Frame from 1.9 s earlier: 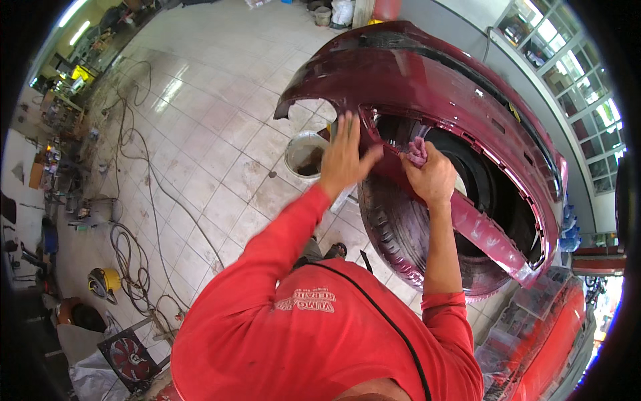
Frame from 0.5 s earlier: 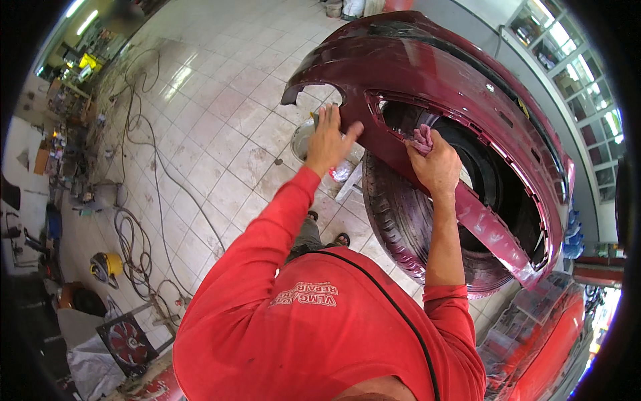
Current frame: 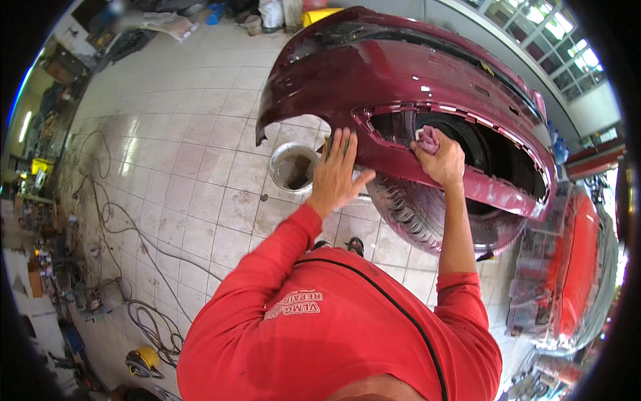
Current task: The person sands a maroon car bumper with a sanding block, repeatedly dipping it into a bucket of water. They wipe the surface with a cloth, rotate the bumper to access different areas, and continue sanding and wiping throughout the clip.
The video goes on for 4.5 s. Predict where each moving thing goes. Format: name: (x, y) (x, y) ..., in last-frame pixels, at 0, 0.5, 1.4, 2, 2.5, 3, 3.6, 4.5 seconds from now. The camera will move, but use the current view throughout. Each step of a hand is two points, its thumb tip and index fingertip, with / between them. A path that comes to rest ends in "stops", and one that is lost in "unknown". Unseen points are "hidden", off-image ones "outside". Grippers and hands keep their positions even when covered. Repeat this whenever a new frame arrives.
maroon car bumper: (426, 82) (387, 89) (387, 89) (387, 89) (387, 89) (387, 89) (378, 86) (387, 74)
pink cloth: (428, 139) (446, 136) (247, 84) (231, 100) (252, 142) (272, 157) (254, 140) (261, 124)
grey sanding block: (329, 146) (274, 151) (253, 115) (244, 97) (264, 123) (317, 62) (330, 90) (378, 62)
left hand: (370, 168)/(350, 129) (265, 135)/(273, 125) (241, 65)/(269, 79) (234, 82)/(248, 94) (246, 124)/(275, 115) (311, 60)/(325, 60) (304, 106)/(322, 110) (350, 110)/(383, 87)
right hand: (414, 143)/(424, 132) (432, 133)/(447, 126) (241, 82)/(276, 66) (299, 130)/(325, 151) (280, 143)/(269, 131) (276, 146)/(280, 145) (261, 127)/(261, 137) (263, 117)/(267, 126)

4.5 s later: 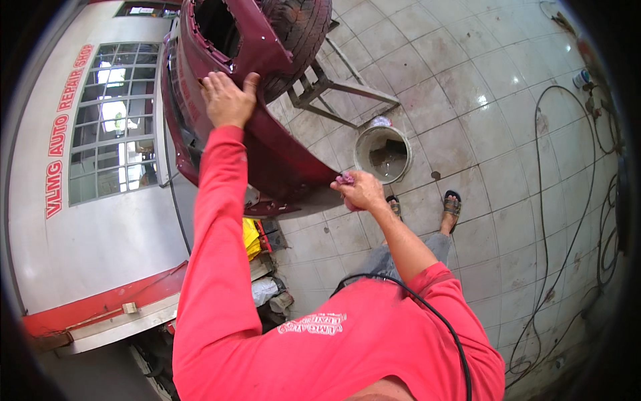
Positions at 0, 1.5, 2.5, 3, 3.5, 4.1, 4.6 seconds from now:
maroon car bumper: (225, 90) (233, 83) (237, 97) (237, 102) (231, 85) (231, 79) (228, 99)
pink cloth: (346, 182) (356, 186) (352, 191) (354, 191) (354, 191) (352, 189) (351, 200)
grey sanding block: (207, 83) (297, 143) (306, 160) (249, 99) (250, 99) (265, 116) (218, 96)
left hand: (266, 81)/(228, 70) (296, 148)/(304, 135) (309, 174)/(320, 160) (266, 115)/(269, 98) (261, 113)/(258, 95) (274, 131)/(281, 111) (245, 110)/(245, 94)
right hand: (334, 181)/(346, 178) (340, 179)/(353, 180) (339, 179)/(349, 183) (340, 179)/(349, 185) (339, 182)/(348, 188) (340, 179)/(347, 184) (339, 189)/(347, 193)

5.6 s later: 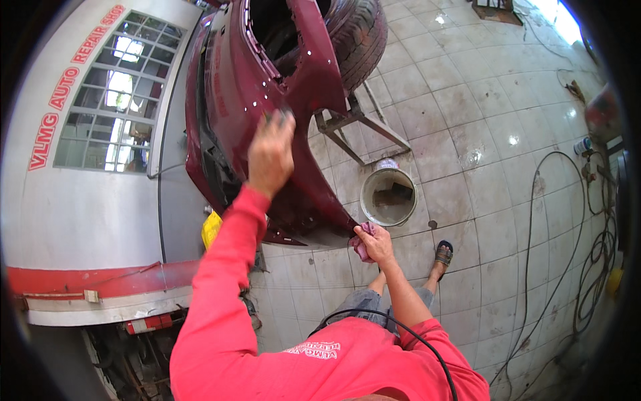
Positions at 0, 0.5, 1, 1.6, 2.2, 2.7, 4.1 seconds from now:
maroon car bumper: (245, 105) (250, 107) (235, 75) stops
pink cloth: (362, 242) (373, 239) (476, 190) (471, 113) (397, 46) (344, 19) (431, 118)
grey sanding block: (275, 117) (227, 189) (296, 174) (442, 91) hidden hidden hidden
left hand: (280, 135)/(286, 116) (235, 192)/(225, 179) (306, 180)/(292, 164) (462, 105)/(444, 85) (396, 45)/(379, 36) (327, 15)/(314, 18) (409, 125)/(411, 127)
right hand: (354, 229)/(358, 234) (362, 228)/(368, 227) (477, 163)/(473, 168) (482, 84)/(463, 99) (429, 9)/(415, 30) outside outside

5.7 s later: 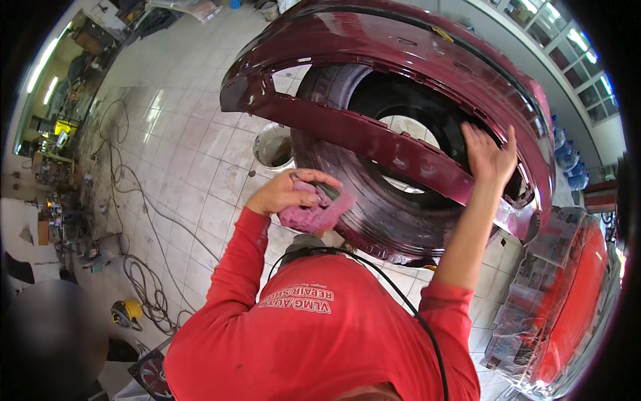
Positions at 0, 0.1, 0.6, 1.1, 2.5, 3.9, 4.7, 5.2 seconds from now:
maroon car bumper: (406, 65) (405, 56) (413, 64) (432, 29) (168, 100) (227, 157) (203, 146) (202, 144)
pink cloth: (312, 213) (320, 220) (316, 191) (295, 178) (181, 236) (218, 206) (184, 168) (180, 165)
grey sanding block: (319, 190) (329, 197) (328, 166) hidden hidden hidden hidden hidden
left hand: (315, 201)/(334, 180) (321, 209)/(335, 180) (302, 165)/(316, 148) (266, 153)/(302, 145) (167, 231)/(180, 225) (204, 211)/(215, 203) (173, 172)/(179, 167) (170, 167)/(173, 162)
right hand: (509, 127)/(477, 124) (500, 95)/(475, 95) (503, 109)/(494, 96) (537, 58)/(523, 36) (139, 108)/(144, 109) (224, 130)/(224, 135) (183, 137)/(191, 132) (184, 138)/(184, 127)

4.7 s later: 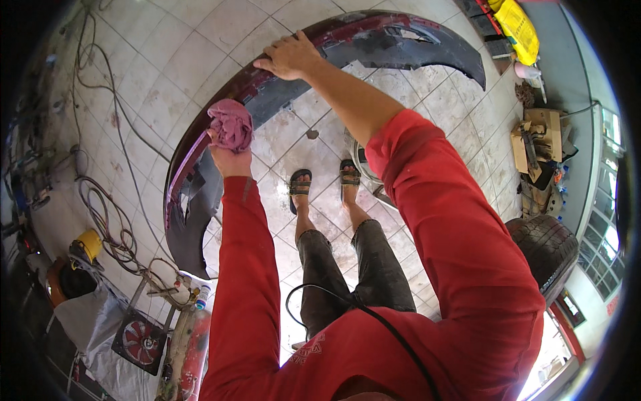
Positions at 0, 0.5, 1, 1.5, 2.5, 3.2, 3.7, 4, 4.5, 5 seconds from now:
maroon car bumper: (275, 85) (275, 79) (273, 79) (269, 84) (354, 79) stops
pink cloth: (230, 124) (219, 110) (249, 167) (260, 201) (398, 255) (418, 281) (426, 313) (416, 312) (365, 303) (352, 274)
grey sanding block: hidden hidden hidden hidden (425, 222) (431, 261) (433, 284) (434, 296) hidden hidden
maroon-stained tire: (541, 256) (541, 256) (541, 256) (541, 256) (515, 307) (505, 296) (491, 312) (412, 310) (357, 319) (331, 316)
left hand: (205, 128)/(217, 113) (198, 109)/(205, 96) (222, 148)/(232, 141) (239, 180)/(244, 173) (430, 232)/(423, 227) (456, 251)/(454, 250) (446, 302)/(447, 293) (414, 317)/(439, 299) (364, 312)/(376, 297) (357, 283)/(367, 260)
right hand: (254, 64)/(267, 52) (256, 67)/(261, 39) (233, 64)/(240, 37) (230, 72)/(242, 40) (521, 293)/(505, 283) (527, 286)/(503, 276) (477, 355)/(471, 338) (402, 372)/(398, 355) (347, 355)/(335, 354) (324, 310)/(316, 305)

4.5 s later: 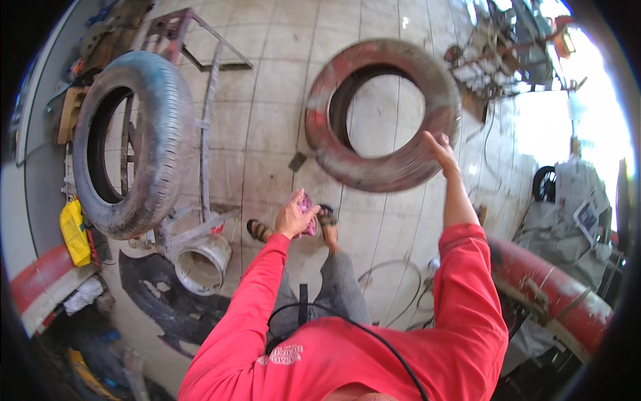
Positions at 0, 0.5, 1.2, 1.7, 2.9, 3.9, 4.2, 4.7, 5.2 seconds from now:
maroon car bumper: (165, 301) (165, 301) (165, 301) (165, 301) (209, 352) (69, 329) (36, 211) (41, 178) (91, 161)
pink cloth: (306, 214) (274, 273) (307, 338) (296, 335) (285, 354) (166, 390) (108, 350) (85, 312) (216, 266)
maroon-stained tire: (383, 114) (396, 122) stops
left hand: (319, 209)/(299, 188) (278, 265)/(260, 256) (290, 333)/(293, 333) (278, 351)/(287, 338) (293, 372)/(288, 359) outside (103, 374)/(100, 363) (75, 339)/(76, 329) (203, 277)/(184, 272)
right hand: (429, 139)/(444, 138) (371, 205)/(379, 198) (305, 217)/(311, 206) (216, 268)/(227, 264) (195, 345)/(195, 342) unknown

